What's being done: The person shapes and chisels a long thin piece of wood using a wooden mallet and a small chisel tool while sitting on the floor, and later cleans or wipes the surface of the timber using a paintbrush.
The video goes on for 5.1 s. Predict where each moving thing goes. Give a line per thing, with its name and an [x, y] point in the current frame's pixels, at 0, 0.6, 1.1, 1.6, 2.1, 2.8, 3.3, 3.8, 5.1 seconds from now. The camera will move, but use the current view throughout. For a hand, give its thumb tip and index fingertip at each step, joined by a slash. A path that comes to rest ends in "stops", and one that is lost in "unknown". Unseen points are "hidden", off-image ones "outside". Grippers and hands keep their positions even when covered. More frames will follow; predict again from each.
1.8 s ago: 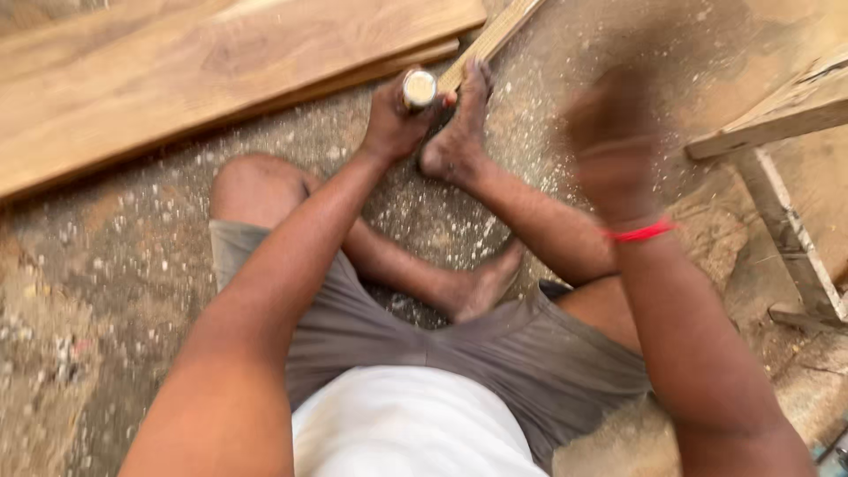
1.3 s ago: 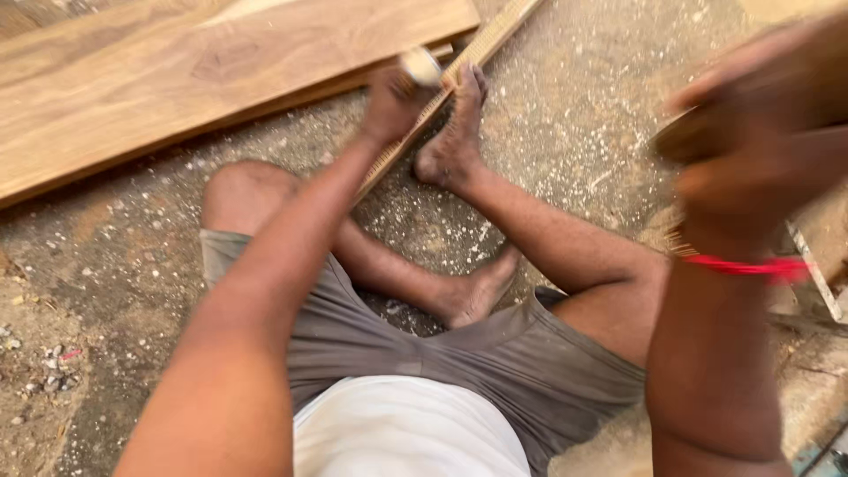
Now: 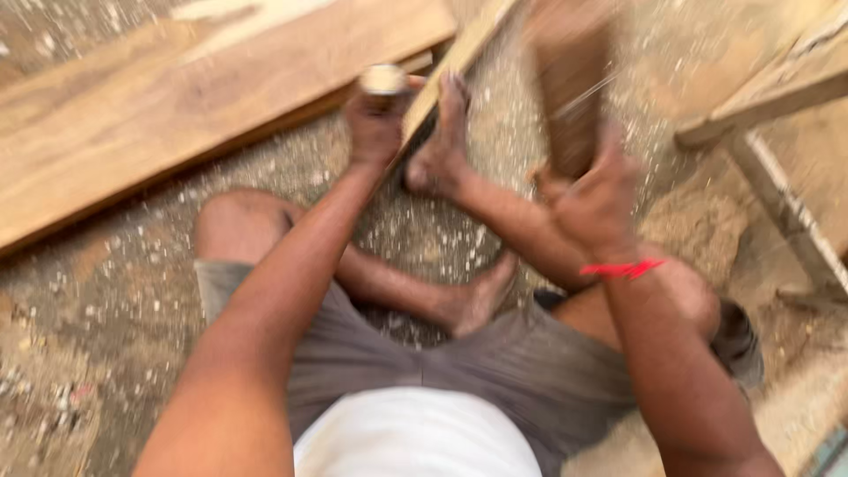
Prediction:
wooden mallet: [572, 86] [521, 113] [433, 293] [429, 278] stops
wooden-handled chisel: [383, 95] [340, 72] [335, 100] [491, 224] [559, 247] [522, 245] [506, 266] [490, 260] [483, 271]
narrow plank with notched edge: [435, 90] [435, 90] [435, 90] [435, 90] [452, 47] outside outside stops
wide reddish-brown plank: [199, 113] [199, 113] [199, 113] [199, 113] [199, 113] [199, 113] [199, 113] [156, 101] [171, 158]
left hand: [408, 87]/[401, 81] [377, 59]/[369, 57] [378, 95]/[371, 90] [514, 242]/[505, 205] [405, 198]/[379, 155] [397, 115]/[385, 91] [294, 34]/[279, 11] [237, 139]/[176, 61] [203, 177]/[169, 113]
right hand: [555, 164]/[591, 112] [533, 205]/[552, 161] [447, 336]/[446, 322] [453, 121]/[439, 85] [510, 237]/[497, 242] [462, 83]/[439, 101] [499, 63]/[471, 94] [484, 69]/[469, 99] [449, 274]/[439, 281]

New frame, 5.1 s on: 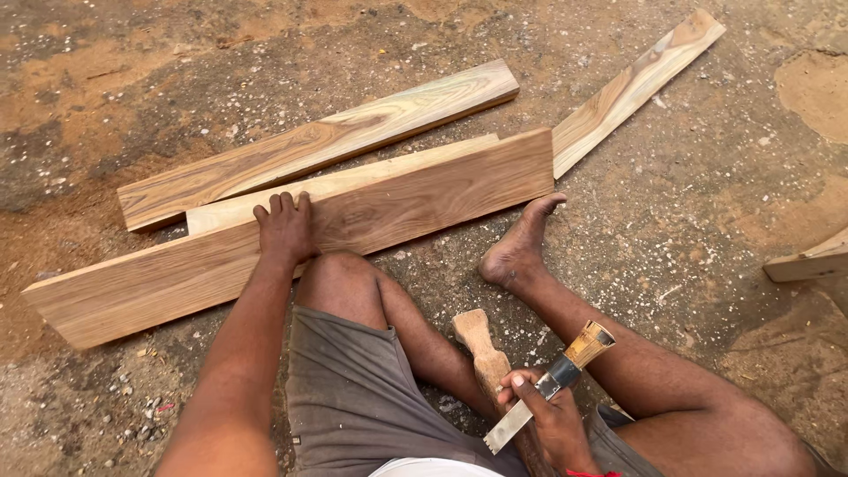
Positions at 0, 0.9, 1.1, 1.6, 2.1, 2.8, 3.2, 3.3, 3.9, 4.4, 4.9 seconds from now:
wooden-handled chisel: [553, 383] [546, 389] [538, 392] [535, 395] [562, 386] [549, 395] [566, 391] [566, 390] [557, 388] [560, 387] [593, 401]
wide reddish-brown plank: [305, 236] [313, 252] [332, 246] [459, 211] [584, 189] [641, 160] [722, 117] [711, 134] stops
short pale plank: [342, 180] [342, 180] [342, 180] [342, 180] [342, 180] [342, 180] [342, 180] [342, 180] [354, 198] [359, 224] [364, 235]
left hand: [312, 247]/[302, 195] [298, 262]/[260, 242] [302, 259]/[272, 240] [456, 224]/[429, 205] [434, 209]/[417, 169] [450, 188]/[418, 169] [537, 80]/[524, 72] [490, 115]/[470, 111] [331, 245]/[315, 183] [298, 250]/[299, 228] [306, 258]/[313, 241]
right hand: [518, 379]/[506, 384] [513, 385]/[499, 389] [506, 390]/[491, 391] [505, 392]/[492, 396] [530, 379]/[513, 386] [514, 392]/[500, 397] [531, 386]/[515, 393] [530, 386]/[515, 393] [523, 384]/[510, 389] [526, 382]/[512, 387] [555, 396]/[539, 396]

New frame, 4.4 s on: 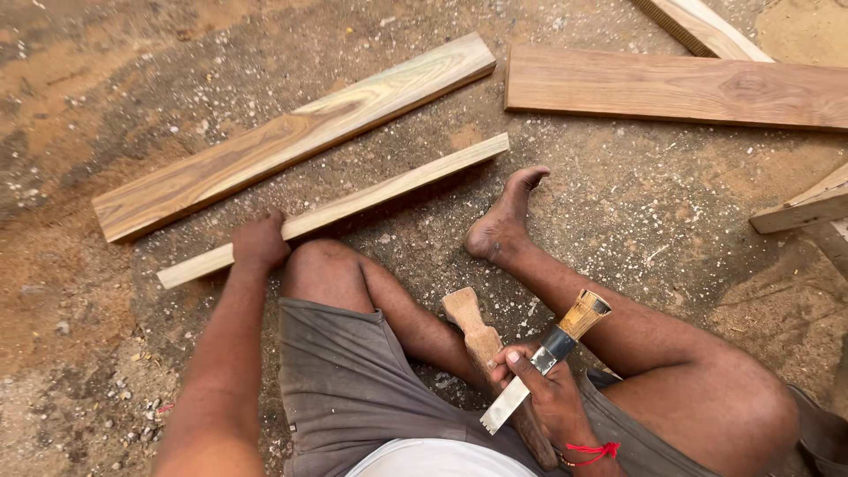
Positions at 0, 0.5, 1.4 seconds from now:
wooden-handled chisel: [549, 358] [579, 369] [595, 328]
short pale plank: [338, 211] [346, 224] [371, 273]
left hand: [282, 242]/[281, 220] [290, 250]/[296, 232] [302, 383]/[299, 369]
right hand: [514, 356]/[501, 361] [542, 366]/[526, 367] [542, 327]/[525, 326]

